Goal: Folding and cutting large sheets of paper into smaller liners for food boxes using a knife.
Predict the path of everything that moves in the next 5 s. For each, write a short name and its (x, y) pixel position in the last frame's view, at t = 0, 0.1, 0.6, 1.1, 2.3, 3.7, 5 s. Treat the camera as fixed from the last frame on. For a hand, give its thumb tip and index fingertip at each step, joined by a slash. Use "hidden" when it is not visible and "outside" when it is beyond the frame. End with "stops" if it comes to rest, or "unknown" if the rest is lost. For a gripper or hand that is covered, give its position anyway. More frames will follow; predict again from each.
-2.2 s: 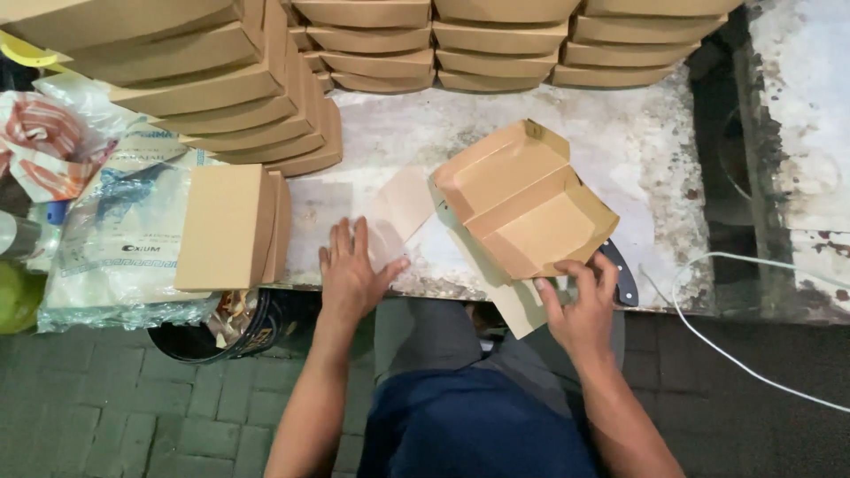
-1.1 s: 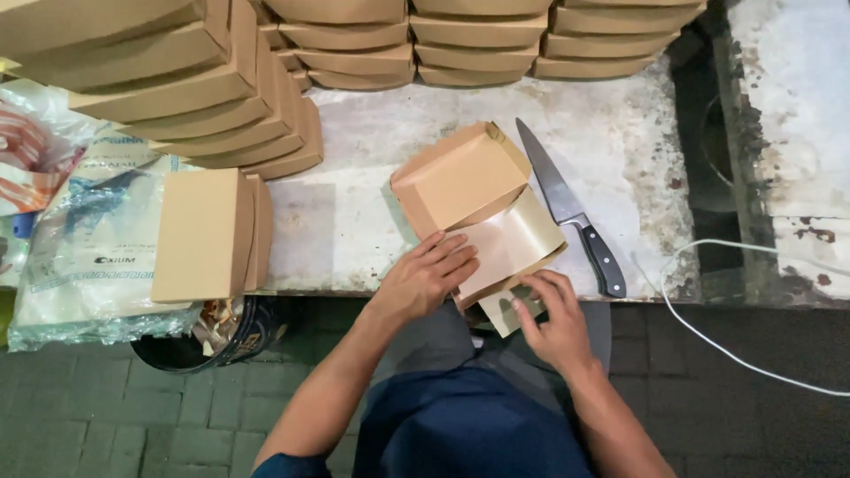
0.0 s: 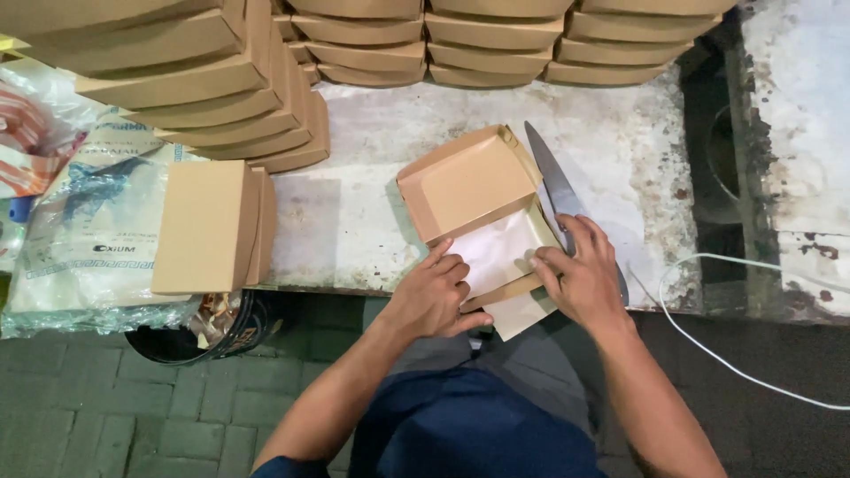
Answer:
brown cardboard food box: (481, 215) (481, 213) (478, 215) (473, 213) (501, 249) (487, 251) (130, 226)
left hand: (493, 319)/(459, 294) (491, 318)/(460, 292) (481, 317)/(459, 307) (403, 230)/(382, 210) (447, 298)/(466, 280) (469, 311)/(461, 280) (143, 318)/(111, 316)
right hand: (534, 260)/(538, 254) (533, 261)/(540, 260) (537, 259)/(549, 254) (533, 284)/(560, 245) (540, 264)/(576, 258) (542, 275)/(563, 244) (507, 358)/(503, 291)

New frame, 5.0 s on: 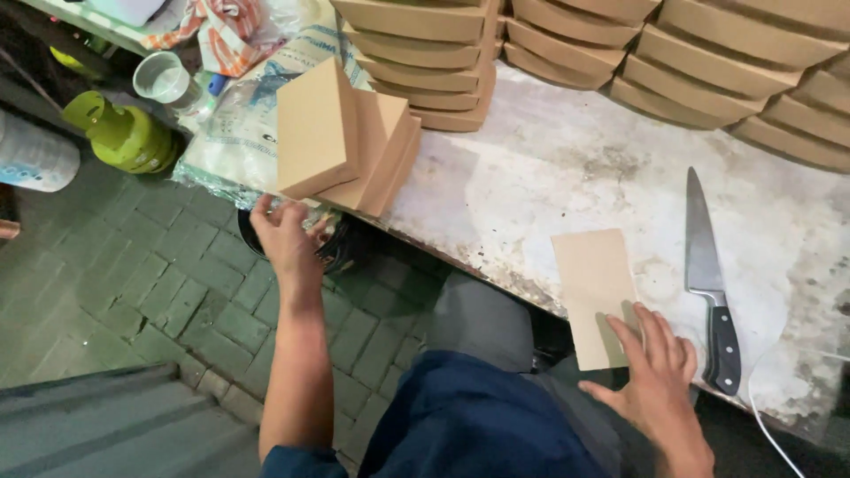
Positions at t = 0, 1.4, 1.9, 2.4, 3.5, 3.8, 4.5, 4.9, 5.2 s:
brown cardboard food box: (317, 127) (347, 131) (337, 135) stops
brown cardboard food box: hidden hidden hidden hidden (679, 347) (628, 274) (565, 219) (538, 222) (560, 241)
glossy tan paper liner: (598, 297) (598, 297) (598, 297) (598, 297) (598, 297) (633, 308) (726, 337) (703, 327) outside
left hand: (299, 207)/(272, 195) (299, 149)/(291, 139) outside unknown
right hand: (583, 387)/(609, 322) (603, 378)/(607, 319) (605, 373)/(610, 320) (598, 376)/(612, 320) (766, 393)/(747, 349) (650, 364)/(672, 317) (699, 355)/(696, 367) (709, 344)/(691, 343) outside

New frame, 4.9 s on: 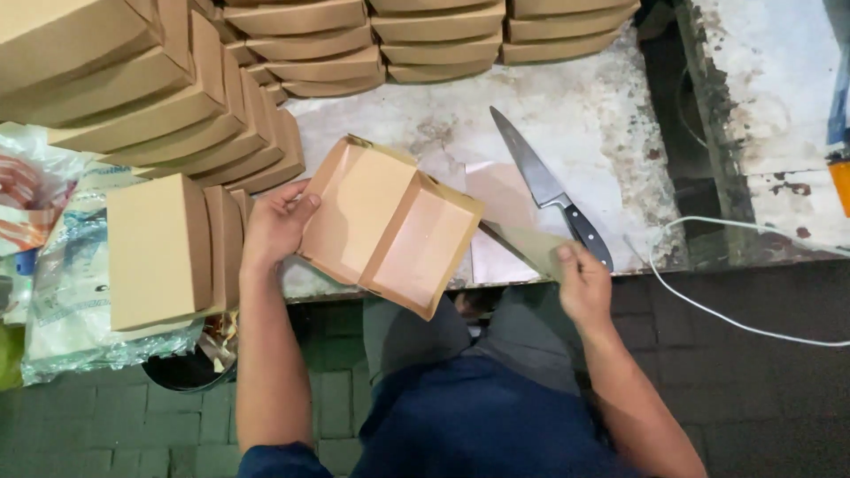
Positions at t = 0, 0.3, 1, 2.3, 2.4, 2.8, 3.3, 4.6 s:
brown cardboard food box: (388, 226) (410, 233) (430, 219) (433, 232) (430, 234) (430, 236) (431, 237) (429, 244)
glossy tan paper liner: (529, 248) (614, 217) (474, 285) (455, 271) (451, 274) (453, 273) (449, 277) (447, 279)
left hand: (319, 202)/(320, 186) (346, 193)/(350, 177) (434, 261)/(421, 210) (405, 291)/(381, 264) (407, 289)/(383, 261) (411, 284)/(390, 257) (394, 275)/(389, 261) (407, 323)/(394, 274)
right hand: (564, 249)/(554, 254) (671, 239)/(665, 227) (537, 270)/(541, 244) (500, 260)/(521, 243) (498, 263)/(518, 242) (491, 275)/(492, 254) (508, 281)/(491, 251) (500, 295)/(487, 240)

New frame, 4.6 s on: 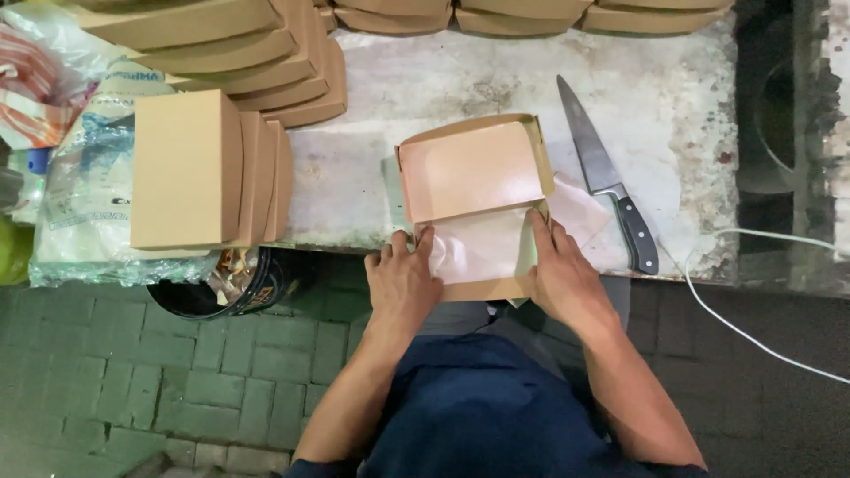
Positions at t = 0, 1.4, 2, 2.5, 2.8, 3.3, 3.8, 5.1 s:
brown cardboard food box: (475, 207) (494, 238) (490, 210) (448, 219) (134, 167) (152, 159) stops
glossy tan paper liner: (576, 215) (576, 215) (576, 215) (576, 215) (524, 258) (553, 272) stops
left hand: (434, 285)/(428, 233) (449, 293)/(460, 240) (481, 280)/(465, 232) (451, 282)/(411, 231) (177, 269)/(111, 228) (158, 262)/(131, 195) (391, 101)/(397, 37) (484, 211)/(491, 200)
right hand: (538, 273)/(535, 213) (530, 220)/(557, 211) (480, 273)/(485, 247) (476, 337)/(481, 265) (506, 288)/(513, 247) (522, 312)/(529, 253) (535, 293)/(526, 252) (537, 278)/(540, 242)

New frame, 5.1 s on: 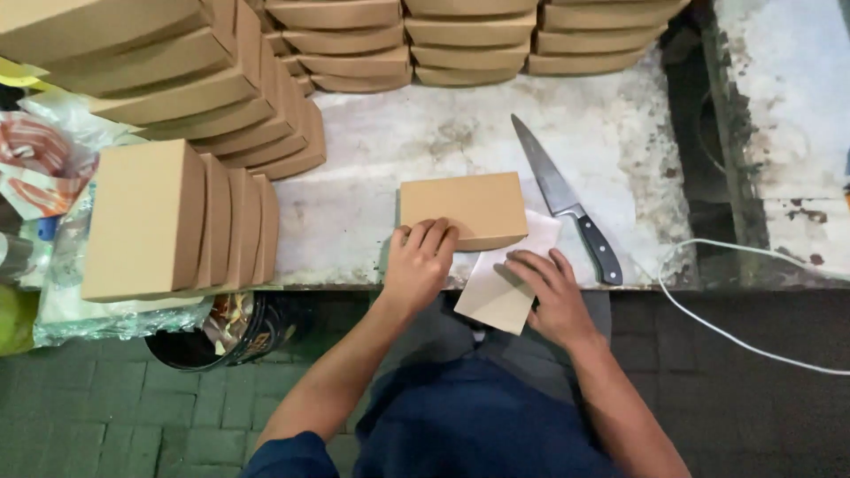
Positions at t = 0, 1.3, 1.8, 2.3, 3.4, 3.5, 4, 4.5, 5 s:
brown cardboard food box: (464, 211) (441, 209) (473, 222) (487, 238) (455, 219) (453, 220) (456, 227) (459, 230) (458, 236)
glossy tan paper liner: (506, 275) (506, 275) (506, 275) (506, 275) (463, 263) (463, 257) (467, 262) (467, 265) (474, 272)
left hand: (449, 238)/(454, 227) (396, 194)/(408, 177) (417, 190)/(431, 158) (433, 216)/(448, 211) (431, 261)/(425, 228) (446, 311)/(441, 280) (458, 328)/(437, 311) (460, 325)/(425, 319) (401, 244)/(372, 224)
right hand: (509, 297)/(507, 263) (516, 288)/(509, 250) (520, 292)/(503, 252) (517, 297)/(507, 275) (452, 316)/(459, 287) (453, 314)/(461, 285) (498, 299)/(507, 274) (492, 302)/(517, 275) (522, 299)/(536, 283)

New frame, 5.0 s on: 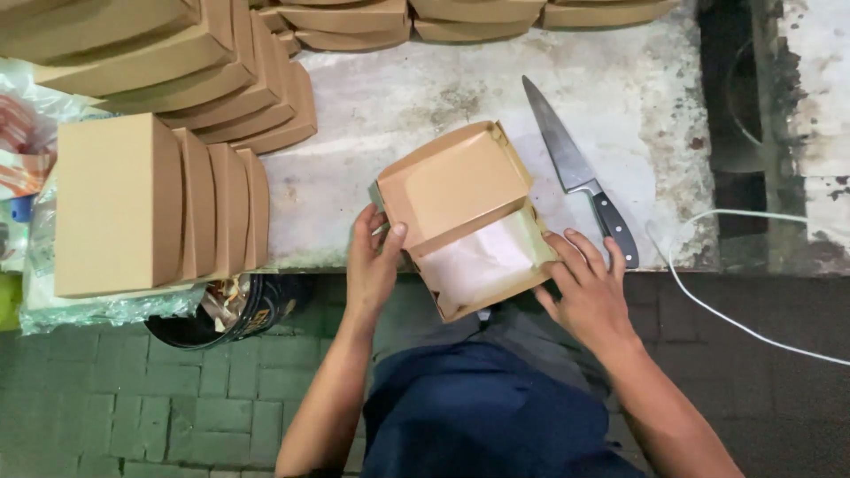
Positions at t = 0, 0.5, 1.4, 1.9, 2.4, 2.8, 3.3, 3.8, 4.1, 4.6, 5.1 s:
brown cardboard food box: (465, 219) (498, 249) (463, 210) (463, 207) (464, 210) (489, 226) (480, 212) (477, 202) (474, 201) (488, 207) (456, 229)
left hand: (403, 230)/(371, 206) (427, 280)/(444, 236) (454, 272)/(445, 245) (458, 271)/(445, 245) (451, 272)/(447, 249) (495, 292)/(470, 252) (460, 269)/(471, 245) (463, 266)/(462, 239) (461, 265)/(461, 238) (464, 254)/(470, 232) (418, 295)/(418, 285)
right hand: (532, 285)/(548, 269) (536, 271)/(577, 230) (484, 276)/(491, 258) (485, 272)/(489, 266) (508, 274)/(514, 255) (505, 259)/(543, 210) (535, 206)/(551, 168) (532, 191)/(538, 173) (534, 189)/(536, 177) (544, 220)/(554, 201) (563, 211)/(546, 201)

